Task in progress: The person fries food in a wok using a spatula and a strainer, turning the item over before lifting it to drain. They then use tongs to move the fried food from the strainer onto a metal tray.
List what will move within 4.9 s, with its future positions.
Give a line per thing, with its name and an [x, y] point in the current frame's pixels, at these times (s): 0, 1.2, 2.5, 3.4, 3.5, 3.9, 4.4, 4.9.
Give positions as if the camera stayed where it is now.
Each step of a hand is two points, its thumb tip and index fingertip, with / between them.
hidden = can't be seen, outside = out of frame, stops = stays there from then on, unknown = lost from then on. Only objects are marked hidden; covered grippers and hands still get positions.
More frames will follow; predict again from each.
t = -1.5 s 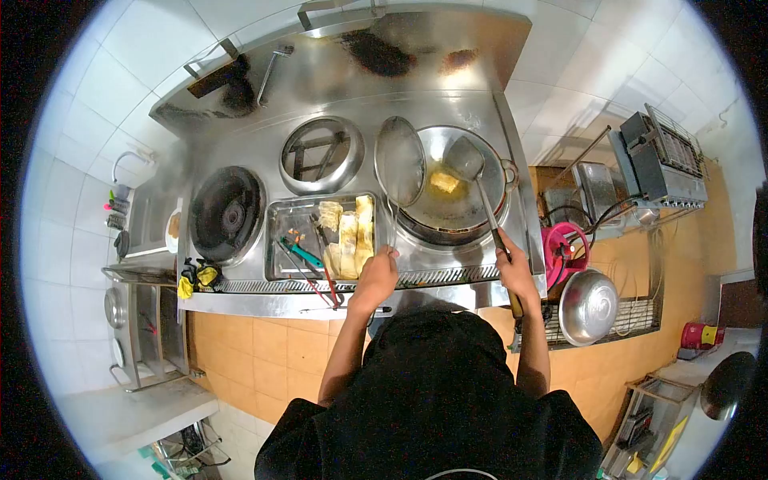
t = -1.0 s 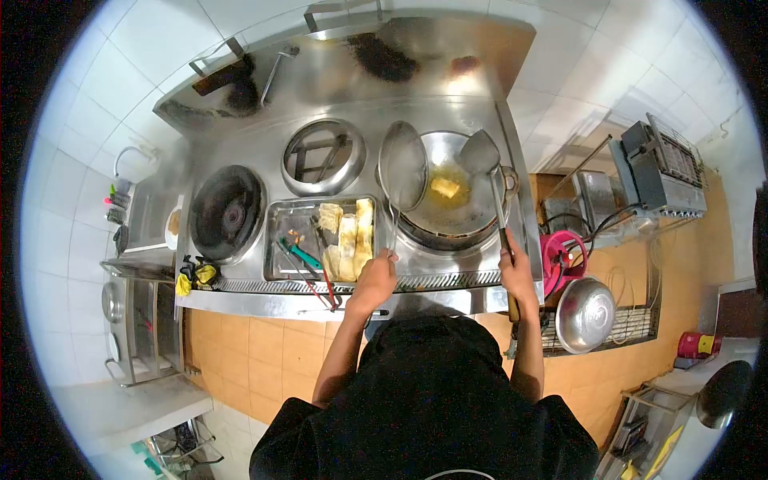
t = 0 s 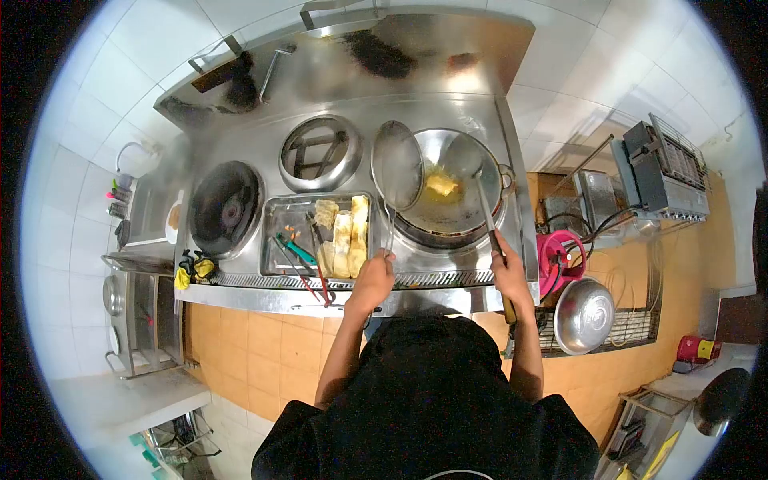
round wire mesh strainer: [396, 172] [405, 168] [380, 152] [409, 168] [402, 168] [394, 174] [398, 175] [402, 177]
long metal spatula with wooden handle: [484, 200] [509, 211] [473, 205] [506, 214] [507, 217] [484, 220] [486, 206] [487, 223]
golden fried food piece: [442, 185] [442, 185] [422, 165] [452, 189] [452, 189] [445, 188] stops
left hand: [386, 257]/[389, 254] [384, 255]/[383, 251] [366, 245]/[367, 240] [384, 260]/[387, 250] [380, 259]/[384, 250] [378, 263]/[379, 258] [384, 262]/[386, 259] [390, 262]/[391, 260]
right hand: [494, 255]/[495, 234] [535, 253]/[534, 232] [500, 256]/[498, 232] [517, 272]/[520, 251] [516, 272]/[520, 250] [492, 261]/[495, 242] [495, 265]/[502, 241] [480, 263]/[491, 240]

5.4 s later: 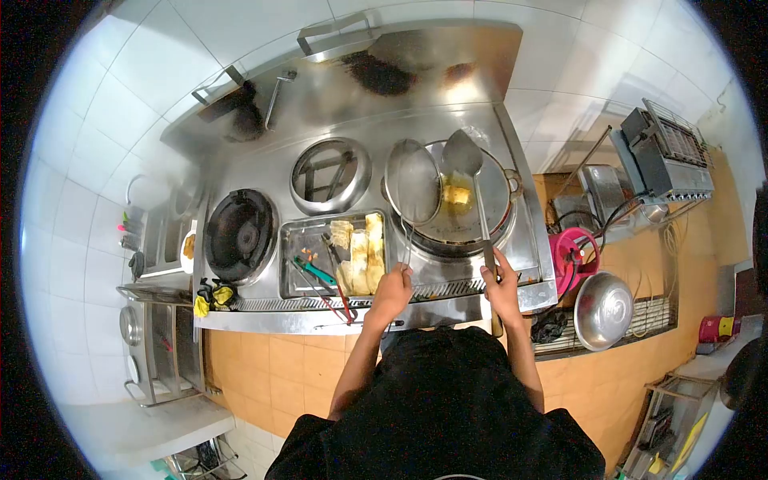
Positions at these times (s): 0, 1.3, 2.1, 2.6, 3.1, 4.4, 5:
round wire mesh strainer: [413, 187] [411, 189] [411, 189] [406, 189] [400, 177] [409, 177] [410, 181]
long metal spatula with wooden handle: [481, 204] [488, 198] [487, 204] [489, 212] [498, 206] [494, 210] [485, 205]

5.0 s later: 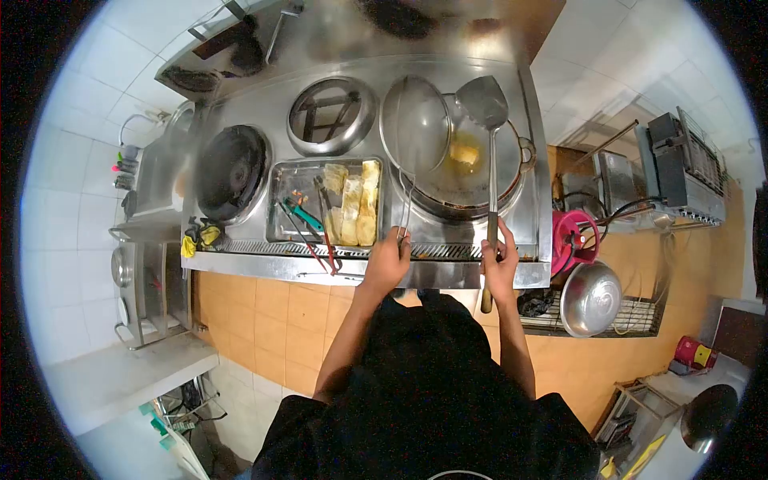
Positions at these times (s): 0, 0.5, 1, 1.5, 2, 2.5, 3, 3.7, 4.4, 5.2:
round wire mesh strainer: [414, 134] [411, 134] [413, 129] [398, 129] [402, 142] [402, 152] [391, 145] [405, 124] [430, 95] [438, 64]
long metal spatula with wooden handle: [493, 174] [472, 192] [479, 198] [492, 195] [478, 198] [470, 211] [483, 206] [490, 192] [531, 165] [548, 154]
left hand: [407, 238]/[404, 234] [393, 233]/[391, 231] [390, 225]/[388, 224] [384, 227]/[383, 226] [387, 238]/[384, 235] [376, 255]/[376, 250] [366, 251]/[365, 248] [388, 225]/[390, 223] [411, 227]/[408, 229] [420, 227]/[416, 227]
right hand: [484, 241]/[498, 216] [458, 256]/[474, 234] [450, 267]/[474, 249] [471, 252]/[480, 234] [468, 262]/[470, 252] [453, 279]/[468, 254] [456, 273]/[467, 254] [476, 258]/[489, 246] [511, 240]/[504, 256] [528, 238]/[521, 249]

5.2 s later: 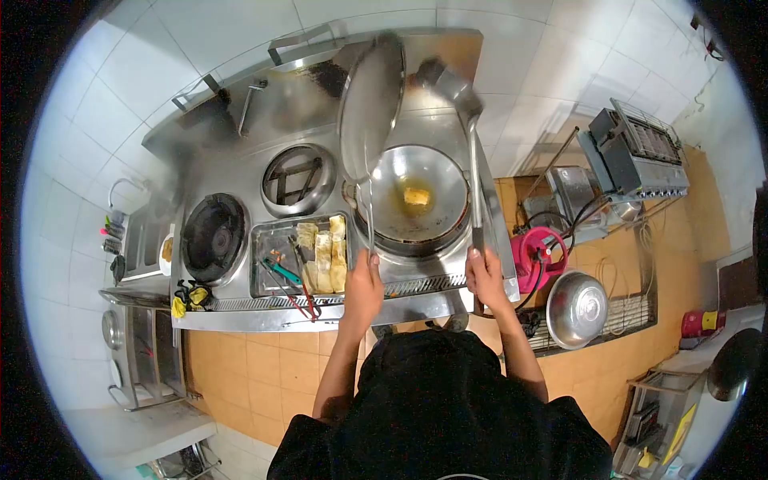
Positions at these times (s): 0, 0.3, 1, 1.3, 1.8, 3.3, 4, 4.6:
round wire mesh strainer: [371, 119] [368, 155] [355, 150] [374, 157] [343, 132] [360, 168] [357, 164] [367, 163]
long metal spatula with wooden handle: [474, 172] [456, 204] [475, 197] [463, 203] [477, 181] [454, 209] [454, 206] [462, 210]
left hand: [376, 255]/[374, 257] [381, 264]/[379, 268] [373, 269]/[374, 271] [376, 274]/[377, 274] [371, 264]/[372, 263] [378, 277]/[378, 278] [369, 271]/[368, 274] [373, 269]/[371, 272]
right hand: [473, 247]/[471, 259] [464, 263]/[466, 278] [472, 260]/[471, 276] [461, 267]/[463, 281] [467, 256]/[467, 270] [461, 270]/[463, 285] [460, 265]/[465, 279] [466, 271]/[467, 284]

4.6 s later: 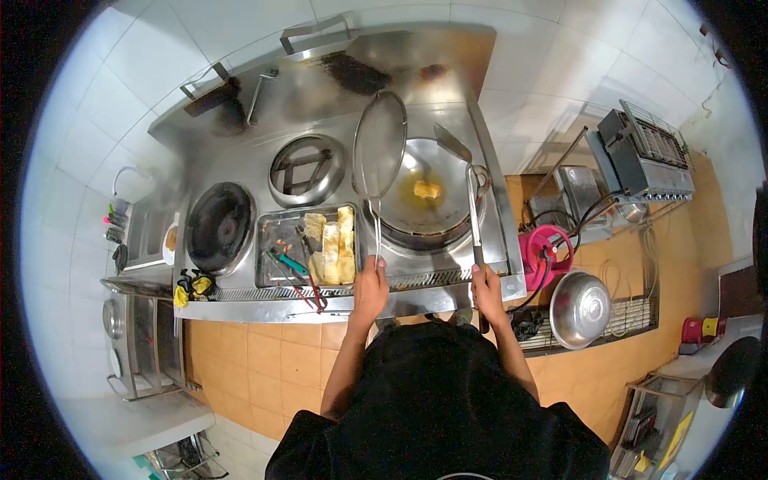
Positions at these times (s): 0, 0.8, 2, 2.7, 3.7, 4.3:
round wire mesh strainer: [379, 154] [409, 167] [397, 170] [411, 197] [395, 213] [403, 211]
long metal spatula with wooden handle: [473, 204] [495, 209] [465, 226] [485, 223] [492, 232] [492, 240]
left hand: [382, 260]/[380, 263] [383, 264]/[377, 260] [374, 265]/[367, 257] [367, 281]/[360, 271] [336, 280]/[333, 270] [348, 285]/[342, 275]
right hand: [476, 265]/[476, 278] [490, 270]/[486, 283] [484, 276]/[491, 279] [512, 271]/[522, 271] [525, 274]/[534, 270] [524, 281]/[531, 275]

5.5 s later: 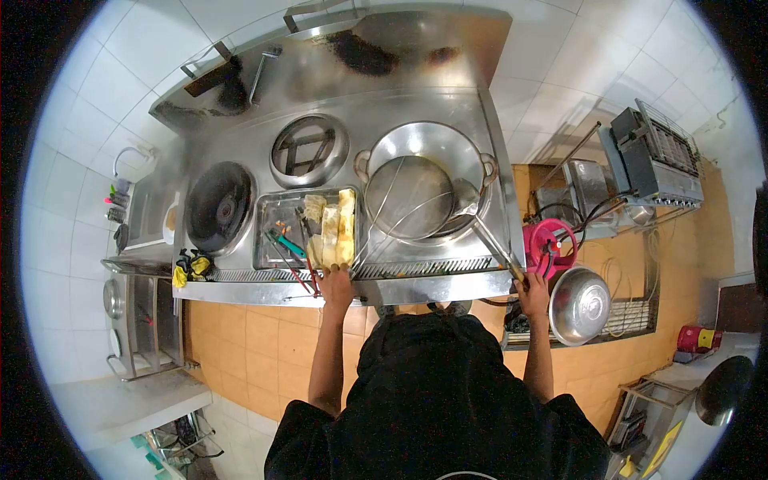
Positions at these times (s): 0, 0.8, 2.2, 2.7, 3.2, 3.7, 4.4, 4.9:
left hand: [350, 281]/[343, 266] [382, 281]/[360, 257] [396, 278]/[387, 277] [395, 281]/[384, 276] [389, 294]/[378, 278] [370, 286]/[368, 279] [371, 268]/[371, 265] [374, 255]/[373, 259]
right hand: [517, 279]/[527, 273] [517, 280]/[525, 271] [530, 288]/[528, 271] [538, 275]/[537, 263] [517, 288]/[525, 267] [508, 287]/[523, 269] stops

